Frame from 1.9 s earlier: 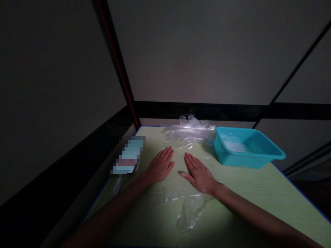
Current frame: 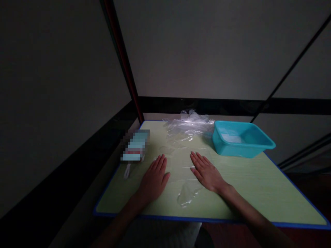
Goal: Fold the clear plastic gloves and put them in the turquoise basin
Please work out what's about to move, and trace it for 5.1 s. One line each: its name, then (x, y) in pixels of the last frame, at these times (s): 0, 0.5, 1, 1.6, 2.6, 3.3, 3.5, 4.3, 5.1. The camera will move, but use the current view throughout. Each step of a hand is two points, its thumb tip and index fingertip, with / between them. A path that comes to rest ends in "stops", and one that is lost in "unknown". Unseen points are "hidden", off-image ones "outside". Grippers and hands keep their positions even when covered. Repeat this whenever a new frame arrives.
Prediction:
right hand: (192, 169)/(190, 156) (191, 168)/(190, 155) (184, 168)/(183, 155) (185, 175)/(185, 160) (209, 177)/(209, 160) (175, 158)/(177, 146) (178, 159)/(179, 147) (198, 162)/(199, 150) (178, 165)/(180, 153)

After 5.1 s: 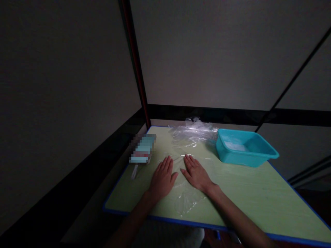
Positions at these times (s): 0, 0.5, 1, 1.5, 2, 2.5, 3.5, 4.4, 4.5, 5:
left hand: (176, 174)/(174, 161) (174, 174)/(168, 160) (179, 169)/(180, 159) (174, 168)/(171, 156) (175, 169)/(172, 155) (185, 191)/(183, 173) (184, 224)/(184, 178) (178, 214)/(182, 188) (176, 210)/(181, 187) (171, 180)/(173, 168)
right hand: (181, 170)/(184, 158) (198, 173)/(200, 159) (184, 170)/(183, 160) (189, 175)/(191, 161) (208, 174)/(208, 161) (188, 180)/(184, 167) (211, 182)/(208, 168) (188, 233)/(181, 211) (187, 230)/(182, 216) (195, 194)/(189, 177)

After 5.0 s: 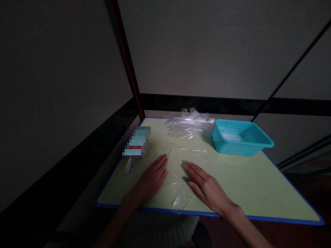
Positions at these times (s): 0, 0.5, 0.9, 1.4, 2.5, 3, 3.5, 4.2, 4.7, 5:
left hand: (167, 172)/(169, 160) (166, 174)/(163, 159) (165, 174)/(160, 159) (177, 185)/(177, 165) (165, 160)/(163, 150) (190, 160)/(188, 148) unknown
right hand: (191, 185)/(185, 169) (194, 178)/(197, 161) unknown

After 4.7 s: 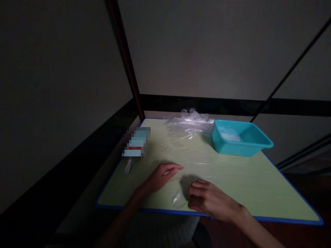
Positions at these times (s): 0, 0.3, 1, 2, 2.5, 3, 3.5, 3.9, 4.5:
left hand: (177, 171)/(183, 170) (177, 180)/(182, 182) (177, 179)/(182, 181) (183, 171)/(181, 174) (182, 167)/(180, 169) (180, 165)/(179, 169) (176, 165)/(180, 160) (188, 188)/(192, 171) (181, 180)/(183, 164)
right hand: (189, 206)/(195, 207) (187, 201)/(192, 205) (189, 203)/(191, 210) (190, 171)/(190, 176) (201, 178)/(199, 171) (213, 180)/(210, 173) (216, 177)/(214, 173) (185, 200)/(187, 173) (201, 204)/(206, 177)

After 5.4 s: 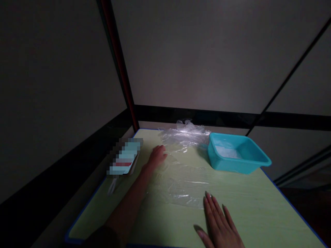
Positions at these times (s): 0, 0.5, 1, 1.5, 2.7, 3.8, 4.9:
left hand: (167, 154)/(167, 150) (164, 155)/(167, 152) (164, 164)/(168, 165) (163, 170)/(166, 174) (170, 185)/(170, 169) (155, 192)/(156, 176) (153, 182)/(155, 166)
right hand: (198, 228)/(205, 201) (197, 228)/(205, 200) (199, 228)/(205, 200) (192, 208)/(192, 179) (175, 183)/(173, 163) (219, 232)/(204, 211) (205, 244)/(192, 216)

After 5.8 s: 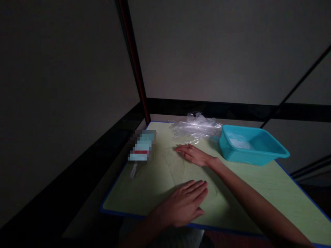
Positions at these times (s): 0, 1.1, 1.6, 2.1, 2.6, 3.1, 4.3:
clear plastic glove: (192, 176) (194, 183) (194, 183) (194, 182) (194, 183) (194, 183) (191, 165)
left hand: (206, 216)/(210, 192) (182, 170)/(182, 155) (189, 160)/(201, 171) (186, 156)/(202, 168) (189, 160)/(203, 172) (198, 179)/(207, 175) (187, 152)/(199, 160)
right hand: (182, 154)/(174, 151) (195, 165)/(190, 151) (207, 156)/(195, 148) (216, 196)/(209, 196) (233, 222)/(226, 224) (225, 216)/(220, 221) (202, 150)/(203, 151)

